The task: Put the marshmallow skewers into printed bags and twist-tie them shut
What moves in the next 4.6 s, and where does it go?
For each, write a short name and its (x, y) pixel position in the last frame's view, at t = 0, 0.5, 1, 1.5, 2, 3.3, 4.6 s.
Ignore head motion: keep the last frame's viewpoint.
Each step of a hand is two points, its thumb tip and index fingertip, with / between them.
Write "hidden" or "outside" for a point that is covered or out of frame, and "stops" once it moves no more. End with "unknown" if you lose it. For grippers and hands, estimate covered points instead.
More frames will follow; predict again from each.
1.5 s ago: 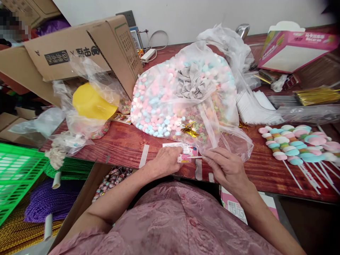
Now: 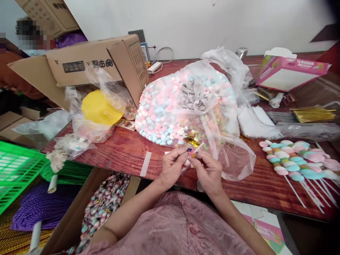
pastel marshmallow skewer: (188, 160) (189, 163) (181, 172) (185, 173) (178, 181) (162, 158) (165, 159)
clear printed bag: (187, 161) (188, 164) (180, 173) (184, 173) (176, 183) (161, 160) (165, 160)
left hand: (190, 153)/(191, 158) (191, 158)/(190, 167) (195, 163)/(187, 172) (191, 175)/(190, 178) (192, 176)/(185, 181) (170, 150)/(172, 154) (174, 151)/(174, 153)
right hand: (193, 159)/(192, 159) (194, 157)/(189, 154) (200, 167)/(186, 160) (197, 169)/(195, 173) (199, 176)/(188, 172) unknown

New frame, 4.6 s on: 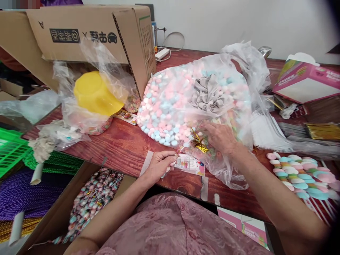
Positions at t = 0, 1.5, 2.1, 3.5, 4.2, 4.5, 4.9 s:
pastel marshmallow skewer: (170, 164) (197, 173) (185, 207) (212, 172) (209, 187) (199, 175) (118, 208)
clear printed bag: (169, 166) (195, 174) (183, 206) (212, 175) (208, 192) (198, 175) (115, 210)
gold twist tie: (195, 133) (199, 166) (202, 204) (212, 158) (209, 167) (204, 169) (128, 207)
left hand: (181, 157)/(180, 158) (204, 173)/(198, 181) (200, 220)/(198, 215) (212, 208)/(207, 210) (223, 192)/(217, 182) (197, 178)/(203, 177) (115, 210)/(127, 206)
right hand: (207, 132)/(202, 130) (201, 175)/(201, 177) (215, 228)/(202, 219) (224, 163)/(217, 166) (214, 173)/(206, 169) (207, 174)/(207, 179) (178, 202)/(173, 198)

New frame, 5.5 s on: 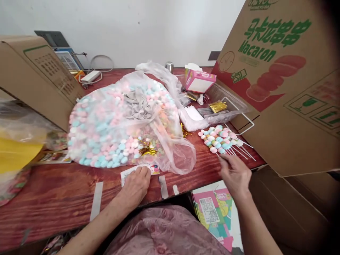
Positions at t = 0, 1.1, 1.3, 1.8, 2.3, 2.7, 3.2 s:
left hand: (143, 176)/(147, 175) (142, 172)/(142, 178) stops

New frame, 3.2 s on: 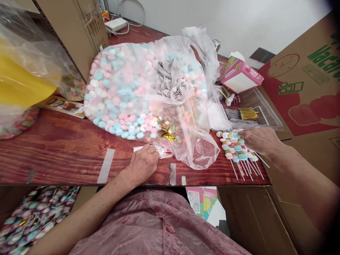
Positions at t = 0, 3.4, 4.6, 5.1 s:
pastel marshmallow skewer: hidden hidden (211, 172) (191, 164)
pastel marshmallow skewer: (235, 132) (230, 135) stops

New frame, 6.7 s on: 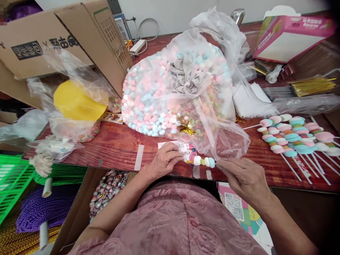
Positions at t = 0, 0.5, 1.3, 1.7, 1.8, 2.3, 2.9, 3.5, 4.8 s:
pastel marshmallow skewer: (202, 161) (196, 160) (191, 164) (194, 155) (190, 156) (186, 159) (186, 161) (190, 156) (169, 143)
clear printed bag: (182, 152) (179, 156) (180, 159) (168, 148) (171, 149) (169, 155) (167, 155) (172, 150) (154, 134)
left hand: (182, 160)/(185, 157) (186, 161)/(181, 160) (188, 168)/(189, 162) (183, 159)/(192, 136) (175, 155)/(185, 135) (176, 166)/(179, 159) (173, 161)/(186, 146) (186, 165)/(194, 141) (149, 113)/(153, 128)
right hand: (225, 167)/(215, 165) (219, 166)/(207, 163) (210, 166)/(206, 171) (211, 162)/(205, 160) (209, 163)/(204, 161) (208, 162)/(199, 159) (204, 166)/(199, 165) (205, 162)/(200, 161) (189, 154)/(181, 150)

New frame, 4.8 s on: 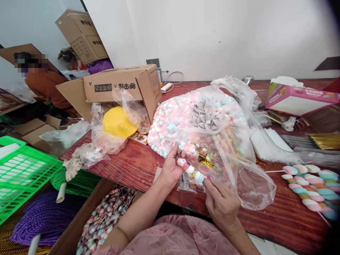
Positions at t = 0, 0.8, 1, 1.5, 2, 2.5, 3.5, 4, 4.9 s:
pastel marshmallow skewer: (192, 171) (188, 173) (185, 174) (189, 166) (186, 171) (182, 171) (200, 187) (196, 188) (198, 191)
clear printed bag: (180, 160) (177, 163) (177, 165) (180, 157) (184, 169) (183, 171) (201, 185) (196, 188) (198, 191)
left hand: (178, 141)/(179, 154) (184, 155)/(179, 161) (179, 153)/(178, 162) (185, 166)/(192, 157) (187, 155)/(184, 160) (188, 156)/(180, 162) (215, 209)/(191, 206) (194, 192)/(191, 196) (202, 200)/(193, 205)
right hand: (210, 187)/(202, 181) (203, 184)/(196, 180) (192, 183)/(195, 195) (201, 180)/(197, 178) (198, 182)/(196, 182) (195, 189)/(195, 198) (206, 192)/(191, 188) (198, 193)/(199, 193) (207, 191)/(204, 192)

